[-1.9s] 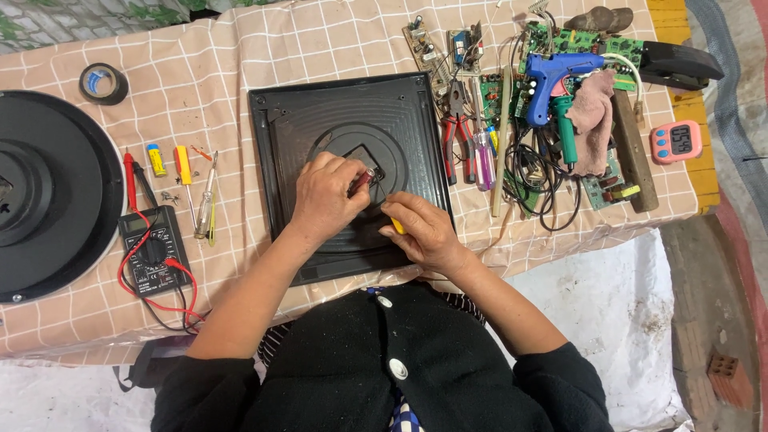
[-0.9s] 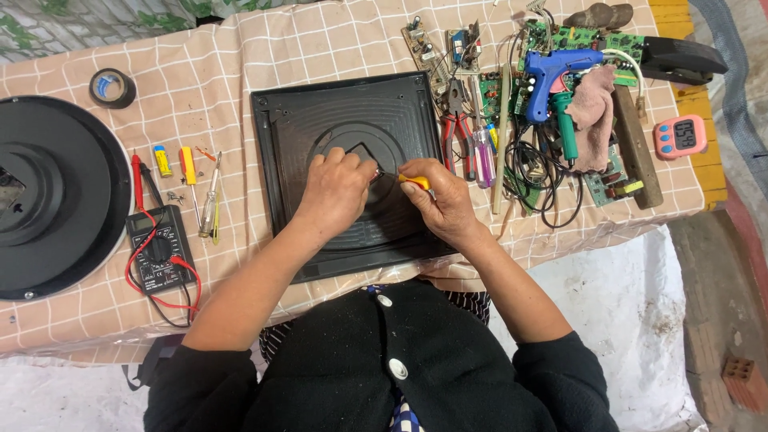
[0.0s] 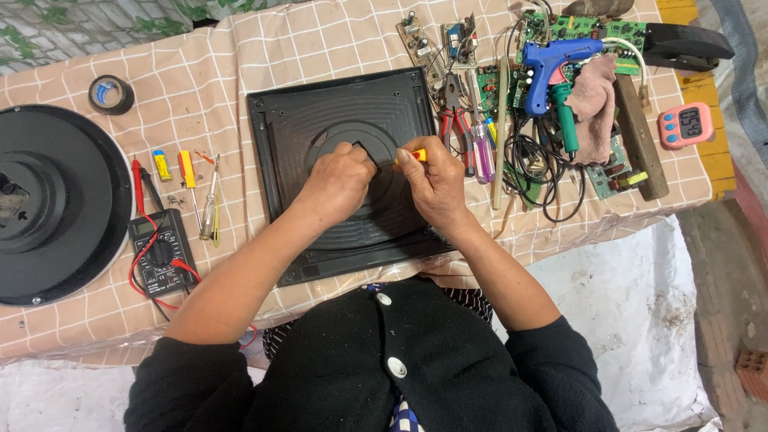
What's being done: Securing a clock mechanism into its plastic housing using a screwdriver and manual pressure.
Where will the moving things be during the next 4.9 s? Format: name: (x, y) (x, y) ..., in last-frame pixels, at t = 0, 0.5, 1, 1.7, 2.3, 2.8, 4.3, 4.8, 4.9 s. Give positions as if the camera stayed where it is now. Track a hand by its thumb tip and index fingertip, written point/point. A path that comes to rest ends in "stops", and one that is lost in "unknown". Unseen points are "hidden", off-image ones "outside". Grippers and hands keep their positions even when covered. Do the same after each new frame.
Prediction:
yellow and red handled screwdriver: (413, 157) (445, 128) (497, 157) (516, 176) (487, 187) (422, 185) (445, 178) (453, 180) (454, 179)
left hand: (369, 175)/(358, 187) (369, 175)/(360, 186) (350, 179)/(366, 169) (375, 228)/(371, 166) (369, 228)/(367, 177) stops
right hand: (401, 149)/(401, 153) (444, 115)/(438, 129) (512, 145)/(496, 149) (524, 171)/(514, 167) (483, 184)/(481, 174) (417, 188)/(414, 178) (443, 179)/(438, 169) (452, 180)/(446, 170) (454, 179)/(448, 169)

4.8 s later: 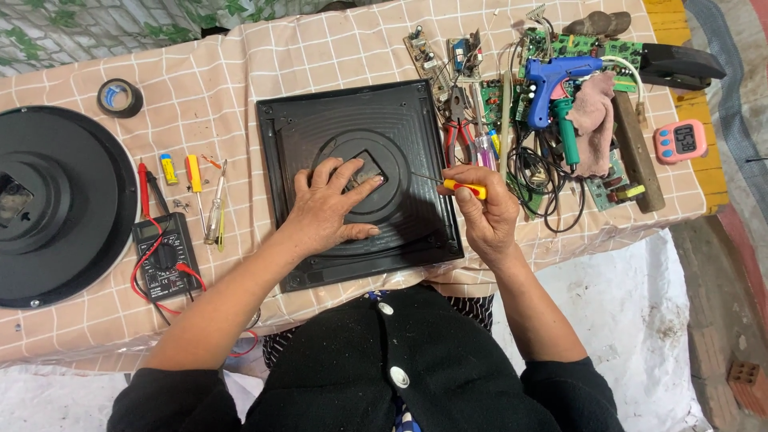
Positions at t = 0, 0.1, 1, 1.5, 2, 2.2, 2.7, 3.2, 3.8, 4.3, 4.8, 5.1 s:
yellow and red handled screwdriver: (462, 188) (463, 188) (508, 189) (481, 202) (470, 206) (478, 204) (431, 192) (419, 184) (451, 172) (481, 180) (461, 194) (472, 192)
red AA battery: (379, 180) hidden hidden hidden hidden hidden (374, 180) (370, 182) (368, 184) (352, 188) stops
left hand: (378, 233)/(377, 182) (377, 234)/(377, 182) (374, 227)/(377, 179) (376, 227)/(378, 179) (376, 227)/(380, 181) (376, 228)/(378, 180) (375, 227)/(373, 181) (375, 228)/(374, 185) (376, 228)/(374, 181) (264, 182)/(244, 158) (277, 183)/(257, 170) (268, 181)/(242, 166)
right hand: (461, 189)/(455, 179) (463, 187)/(457, 178) (513, 186)/(506, 177) (472, 202)/(469, 190) (459, 205)/(462, 193) (466, 202)/(467, 189) (431, 191)/(425, 184) (416, 182)/(411, 177) (455, 165)/(443, 165) (456, 186)/(464, 181) (448, 205)/(452, 198) (453, 197)/(458, 189)

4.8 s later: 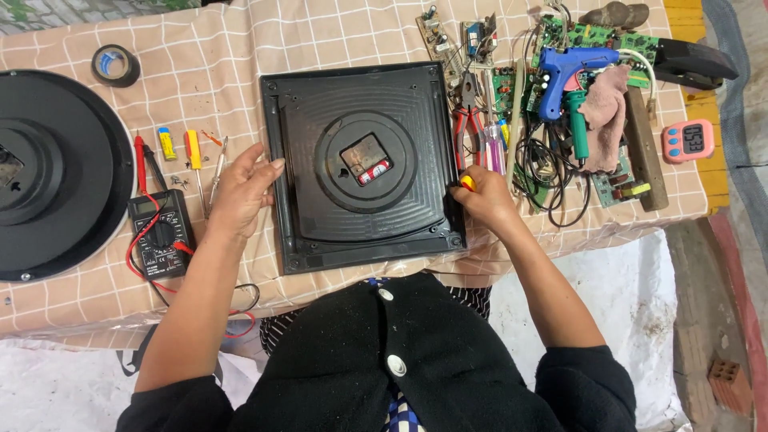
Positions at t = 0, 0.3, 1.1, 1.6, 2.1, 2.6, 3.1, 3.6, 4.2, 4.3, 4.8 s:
square wall clock with black back: (362, 167) (357, 150) (386, 140) (388, 121) (377, 117) (377, 116) (379, 121) (360, 128) (368, 123) (373, 121) (379, 113)
yellow and red handled screwdriver: (467, 182) (480, 180) (517, 165) (518, 150) (464, 160) (473, 144) (553, 139) (512, 144) (515, 142) (527, 137) (512, 148)
left hand: (280, 162)/(259, 147) (271, 159)/(243, 142) (303, 154)/(271, 130) (380, 133)/(325, 70) (343, 128)/(287, 69) (328, 132)/(279, 70) (194, 135)/(191, 107) (223, 145)/(229, 133) (240, 138)/(246, 129) (250, 134)/(255, 127) (294, 127)/(286, 84)
right hand: (452, 193)/(457, 186) (460, 184)/(465, 177) (480, 171)/(493, 129) (465, 166)/(486, 92) (407, 176)/(414, 78) (415, 167)/(427, 70) (519, 144)/(519, 90) (487, 150)/(485, 106) (490, 147)/(491, 103) (494, 145)/(499, 92) (453, 161)/(474, 72)

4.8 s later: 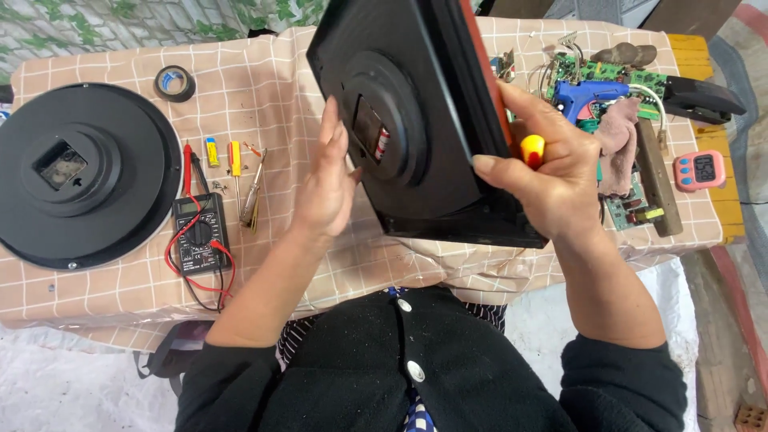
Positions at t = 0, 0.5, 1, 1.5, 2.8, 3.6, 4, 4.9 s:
square wall clock with black back: (414, 120) (355, 119) (342, 141) (362, 86) (385, 161) (375, 172) stops
yellow and red handled screwdriver: (533, 150) (352, 218) (418, 237) (436, 190) (491, 196) (472, 208) (466, 213) (519, 202)
left hand: (340, 130)/(330, 98) (318, 112)/(363, 89) (295, 96)/(341, 81) (285, 56)/(294, 32) (355, 171)/(360, 142) (356, 188)/(364, 175) (361, 189)/(360, 188) (360, 183)/(358, 183)
right hand: (479, 160)/(500, 85) (363, 211)/(341, 146) (331, 239)/(307, 193) (396, 192)/(420, 115) (475, 187)/(472, 186) (450, 209)/(453, 208) (447, 213)/(455, 210) (494, 189)/(483, 180)

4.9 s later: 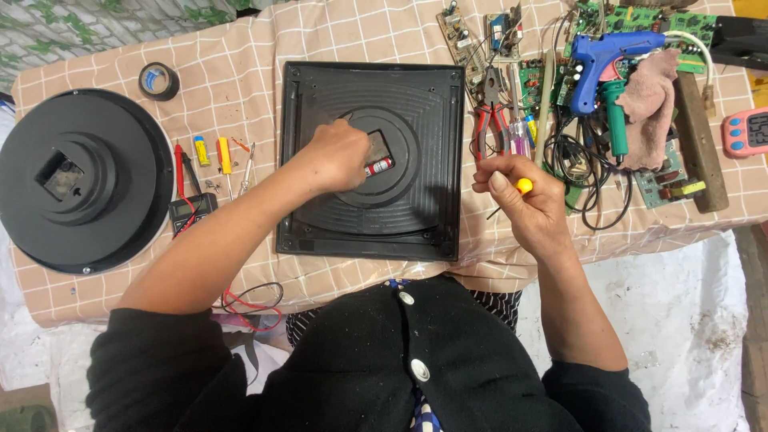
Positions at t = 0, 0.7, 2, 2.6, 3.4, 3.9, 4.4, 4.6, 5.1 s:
yellow and red handled screwdriver: (521, 188) (425, 190) (444, 208) (414, 205) (424, 219) (418, 226) (432, 225) (442, 223) (450, 220)
small metal contact piece: hidden hidden hidden (387, 196) (389, 220) (392, 211) (405, 206) (415, 204) (422, 201)
left hand: (355, 170)/(353, 169) (361, 169)/(365, 163) (340, 175)/(353, 175) (374, 204)/(382, 194) (385, 218)/(388, 228) (390, 206)/(395, 217) (389, 197)/(385, 183) (387, 191)/(379, 164) (388, 198)/(383, 161)
right hand: (491, 175)/(481, 164) (400, 186)/(399, 172) (423, 206)/(426, 202) (392, 207)/(392, 204) (393, 225)/(389, 216) (390, 218)/(389, 207) (404, 213)/(405, 205) (412, 211)/(415, 202) (419, 209)/(421, 200)

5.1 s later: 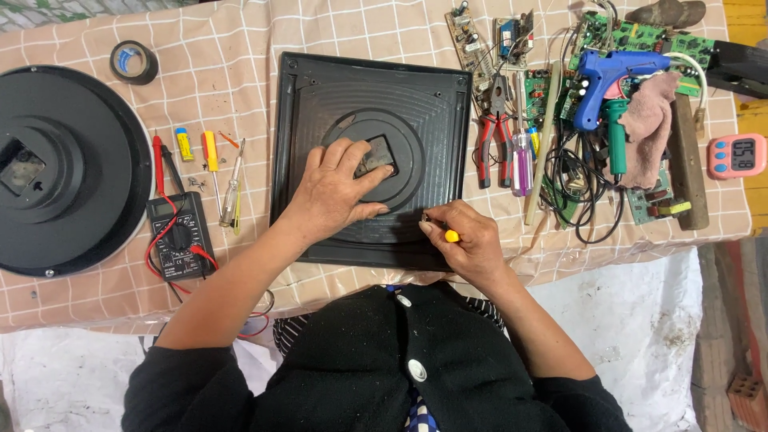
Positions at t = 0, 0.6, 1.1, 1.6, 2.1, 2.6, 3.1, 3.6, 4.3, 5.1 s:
yellow and red handled screwdriver: (452, 236) (466, 233) (470, 230) (467, 229) (463, 230) (462, 220) (426, 179) (411, 176) (416, 183) hidden
small metal contact piece: (425, 216) (441, 214) (445, 214) (443, 213) (440, 214) (437, 205) hidden hidden hidden hidden
left hand: (388, 209)/(384, 171) (380, 171)/(390, 170) (381, 166)/(396, 167) (389, 171)/(391, 171) (383, 172)/(386, 172) (380, 176)/(385, 159) (353, 160)/(360, 144) (372, 189)/(384, 174) (378, 188)/(390, 168) (379, 196)/(391, 172)
right hand: (421, 224)/(423, 215) (438, 221)/(440, 212) (443, 221)/(446, 211) (440, 221)/(443, 211) (437, 221)/(440, 212) (435, 212)/(438, 202) (403, 175)/(404, 164) (391, 174)/(391, 164) (391, 186)/(387, 167) (398, 198)/(385, 159)

